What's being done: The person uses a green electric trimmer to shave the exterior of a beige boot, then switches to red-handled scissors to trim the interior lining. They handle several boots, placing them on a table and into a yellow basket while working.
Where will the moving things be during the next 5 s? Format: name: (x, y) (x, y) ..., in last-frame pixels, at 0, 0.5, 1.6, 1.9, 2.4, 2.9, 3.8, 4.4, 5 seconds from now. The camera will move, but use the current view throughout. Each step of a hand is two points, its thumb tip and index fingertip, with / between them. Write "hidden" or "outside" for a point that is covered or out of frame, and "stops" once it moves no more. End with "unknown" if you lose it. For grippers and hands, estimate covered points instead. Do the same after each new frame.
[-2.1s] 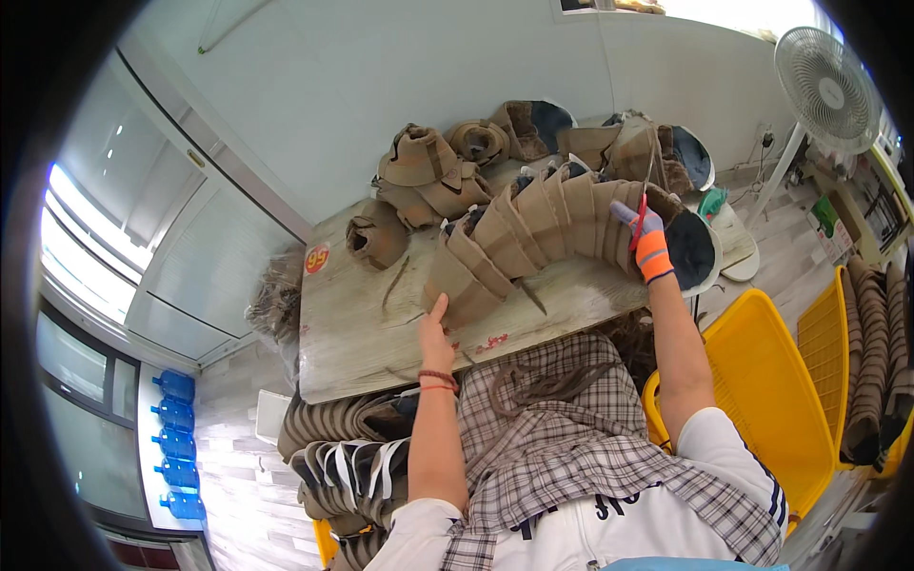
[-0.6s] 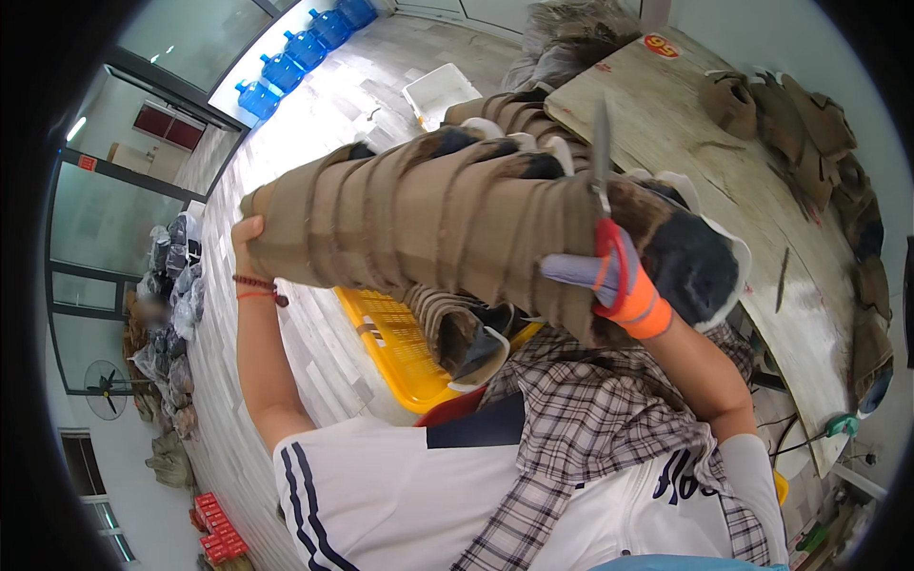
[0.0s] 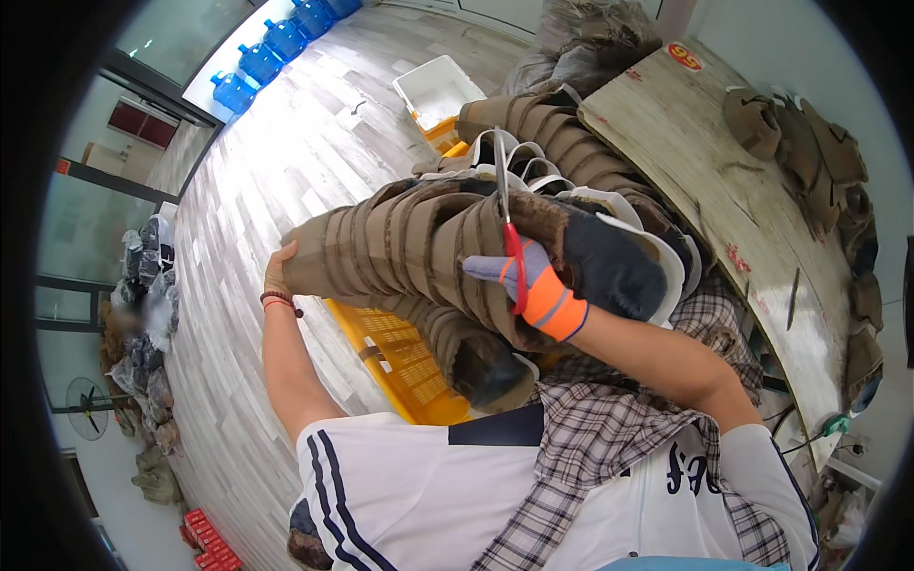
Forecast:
stack of nested beige boot uppers: (471, 254) (473, 272) (469, 304) (461, 308) (446, 306) (466, 304) (481, 309) (513, 280) (513, 280)
red-handled scissors: (508, 226) (465, 282) (553, 365) (519, 347) (499, 312) (614, 280) (726, 361) (806, 356) (813, 363)
beige fur-lined boot upper: (751, 121) (751, 121) (751, 121) (751, 121) (751, 121) (751, 121) (751, 121) (751, 121) (768, 259)
left hand: (295, 243)/(308, 238) (321, 273)/(306, 252) (444, 318)/(454, 299) (450, 340)/(452, 331) (455, 328)/(455, 322) (448, 351)/(456, 325) (514, 343)/(513, 335) (749, 172)/(754, 150) (763, 291)/(756, 273)
right hand: (467, 267)/(466, 242) (437, 307)/(454, 270) (552, 399)/(560, 369) (543, 374)/(547, 340) (517, 338)/(514, 315) (612, 308)/(610, 289) (712, 370)/(719, 362) (799, 363)/(806, 367) (804, 365)/(811, 372)

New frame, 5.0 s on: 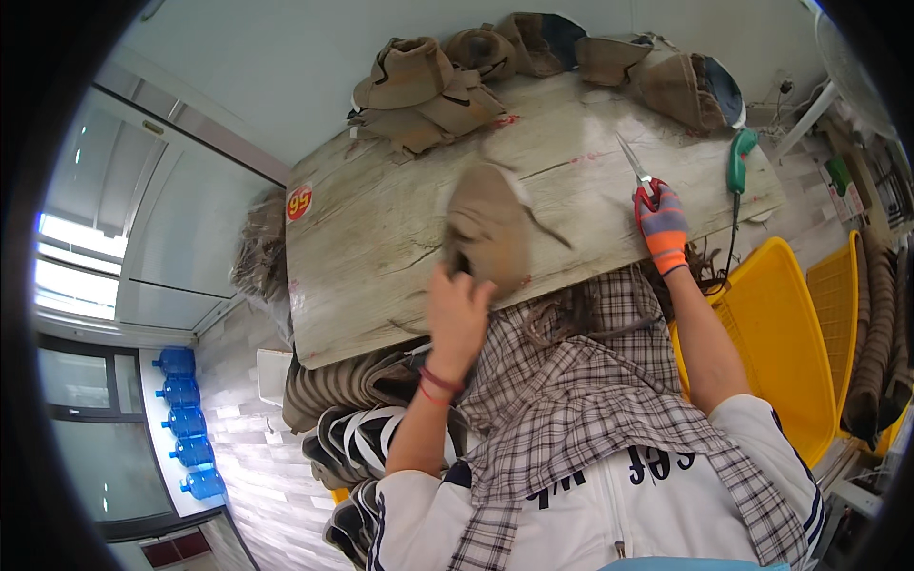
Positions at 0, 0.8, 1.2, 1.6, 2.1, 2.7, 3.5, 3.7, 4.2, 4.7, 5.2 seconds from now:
red-handled scissors: (644, 178) (644, 174) (679, 172) (663, 252) (557, 339) (551, 338) (565, 351) (569, 373) (563, 378) (561, 364) (561, 359)
beige fur-lined boot upper: (486, 228) (374, 303) (590, 337) (545, 354) (523, 350) (526, 357) (528, 365) (530, 371) stops
left hand: (488, 285)/(468, 284) (362, 347)/(342, 333) (514, 345)/(526, 326) (461, 350)/(481, 351) (451, 359)/(466, 354) (451, 360)/(469, 356) (452, 367)/(469, 364) (457, 368)/(466, 377) (458, 368)/(469, 381) (457, 383)/(477, 382) (458, 392)/(476, 384)
right hand: (641, 195)/(655, 184) (639, 187)/(651, 179) (666, 180)/(669, 177) (657, 260)/(657, 244) (577, 338)/(581, 321) (569, 339)/(570, 319) (581, 362)/(587, 336) (586, 385)/(596, 361) (588, 382)/(595, 363) (578, 375)/(589, 349) (576, 366)/(587, 347)

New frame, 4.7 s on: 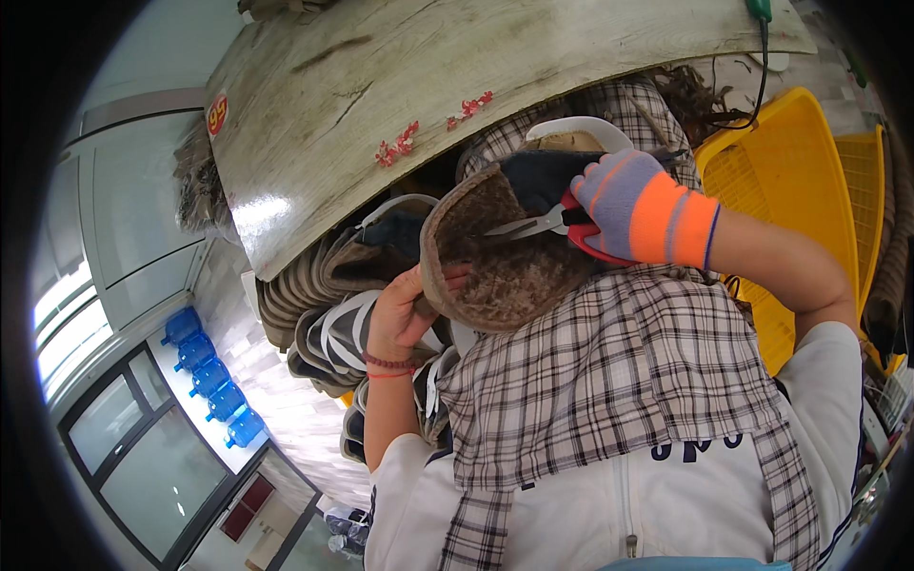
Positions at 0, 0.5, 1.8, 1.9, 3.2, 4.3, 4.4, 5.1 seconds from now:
red-handled scissors: (557, 220) (556, 213) (561, 218) (557, 222) outside outside outside (530, 173)
beige fur-lined boot upper: (514, 240) (515, 243) (519, 240) (520, 239) (239, 139) (292, 108) stops
beige fur-lined boot upper: hidden hidden hidden hidden hidden hidden (194, 100) (477, 185)
left hand: (422, 265)/(449, 256) (426, 276)/(449, 259) (431, 267)/(454, 258) (432, 267)/(455, 257) (274, 200)/(266, 206) (100, 198)/(101, 157) (172, 259)/(178, 202) (390, 251)/(398, 220)
right hand: (582, 234)/(594, 198) (578, 221)/(591, 195) (592, 219)/(595, 191) (587, 222)/(588, 193) (629, 10)/outside outside outside (563, 179)/(561, 150)

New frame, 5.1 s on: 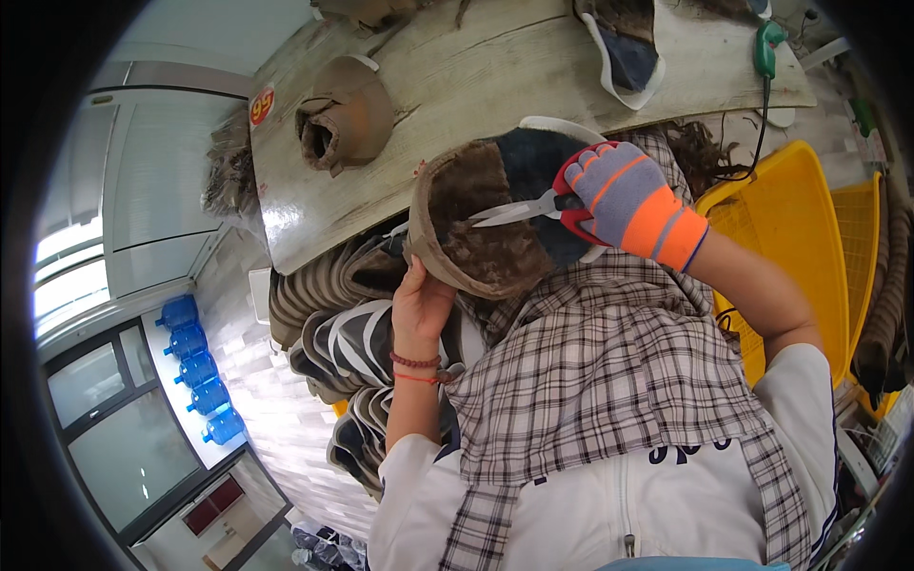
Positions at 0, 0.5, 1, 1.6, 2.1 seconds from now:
red-handled scissors: (548, 204) (537, 221) (538, 219) (538, 178) (537, 179)
beige fur-lined boot upper: (500, 211) (507, 215) (512, 217) (518, 219) (520, 221)
left hand: (414, 260)/(424, 234) (427, 260)/(433, 240) (429, 259)/(438, 234) (429, 254)/(444, 232) (431, 254)/(448, 231)
right hand: (576, 212)/(576, 187) (563, 228)/(569, 200) (565, 228)/(572, 203) (565, 179)/(566, 153) (566, 178)/(568, 157)

